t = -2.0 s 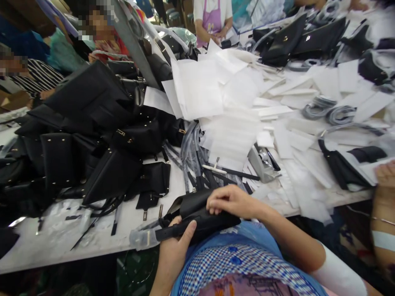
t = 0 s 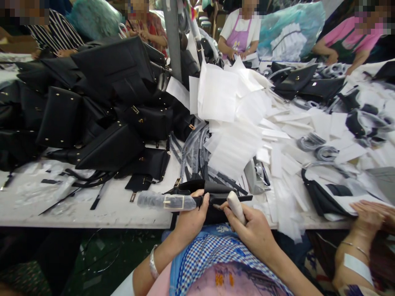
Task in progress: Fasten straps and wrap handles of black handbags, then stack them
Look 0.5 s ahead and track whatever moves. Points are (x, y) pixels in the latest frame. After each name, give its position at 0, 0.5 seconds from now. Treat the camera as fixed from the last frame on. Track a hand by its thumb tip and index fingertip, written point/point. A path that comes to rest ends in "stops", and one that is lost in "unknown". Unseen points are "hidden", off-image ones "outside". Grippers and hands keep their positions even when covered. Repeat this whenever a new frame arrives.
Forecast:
right hand: (226, 209)/(222, 212) (227, 212)/(228, 221)

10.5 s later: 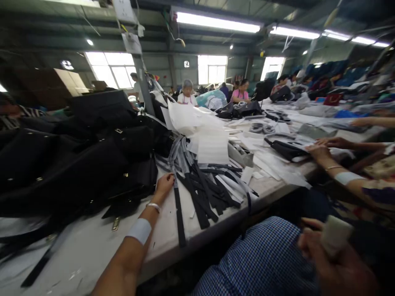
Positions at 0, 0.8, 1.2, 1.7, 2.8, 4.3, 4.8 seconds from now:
white T-handle screwdriver: (335, 236) (199, 185) hidden hidden (205, 181) stops
black handbag with gold clasp: (135, 186) hidden hidden hidden (140, 179) (161, 194) (167, 175)
left hand: (177, 175)/(175, 175) (182, 120)/(178, 117) unknown
right hand: (304, 235)/(302, 224) (206, 190)/(201, 187) unknown

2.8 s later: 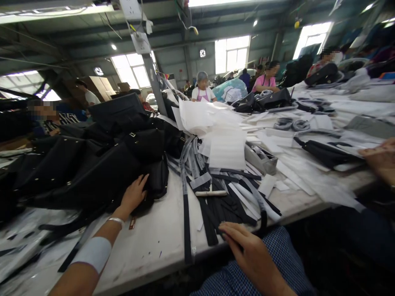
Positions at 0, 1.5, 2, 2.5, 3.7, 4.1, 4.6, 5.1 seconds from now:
black handbag with gold clasp: (151, 183) (165, 207) (168, 190) (157, 205) (159, 220) (166, 216) (171, 210) (169, 206)
black strap in clear plastic sleeve: hidden hidden hidden hidden hidden hidden (200, 164) (211, 144)
left hand: (146, 190)/(149, 176) (169, 225)/(171, 222) unknown
right hand: (228, 234)/(218, 227) (194, 177)/(187, 180) (189, 192)/(188, 182) (190, 169)/(187, 171) (190, 224)/(182, 232) (220, 186)/(216, 182) (202, 164)/(205, 162) (211, 136)/(208, 137)

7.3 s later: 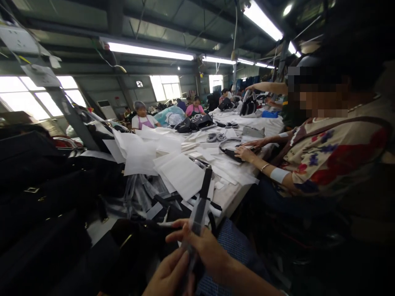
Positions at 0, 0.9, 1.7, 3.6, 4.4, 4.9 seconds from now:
black handbag with gold clasp: (117, 259) (117, 259) (117, 259) (117, 259) (133, 237) (99, 292)
black strap in clear plastic sleeve: (197, 215) (214, 239) (226, 264) (72, 247) (121, 224) (48, 295)
left hand: (188, 255)/(196, 261) (205, 253)/(205, 277) (229, 261)/(232, 295) (110, 216)/(107, 232) unknown
right hand: (186, 222)/(175, 226) (254, 193)/(249, 195) (246, 207)/(237, 209) (133, 202)/(130, 197) (112, 238)/(124, 219) (128, 237)/(132, 227)

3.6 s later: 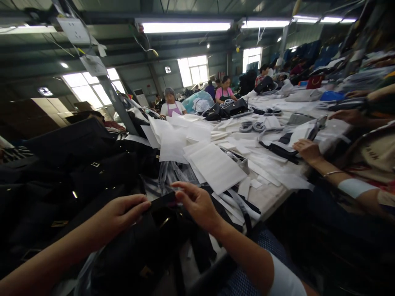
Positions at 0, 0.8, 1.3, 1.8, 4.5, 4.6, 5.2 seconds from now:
black handbag with gold clasp: (145, 247) (168, 222) (146, 264) (142, 267) (168, 259) (159, 274) (166, 268)
black strap in clear plastic sleeve: (127, 226) (161, 208) (112, 259) (102, 267) hidden outside outside
right hand: (175, 193)/(170, 186) (154, 219)/(163, 203) (168, 222)/(171, 213) (168, 224)/(171, 215) (173, 230)/(171, 230) (174, 228)/(172, 230) (210, 226)/(209, 228)

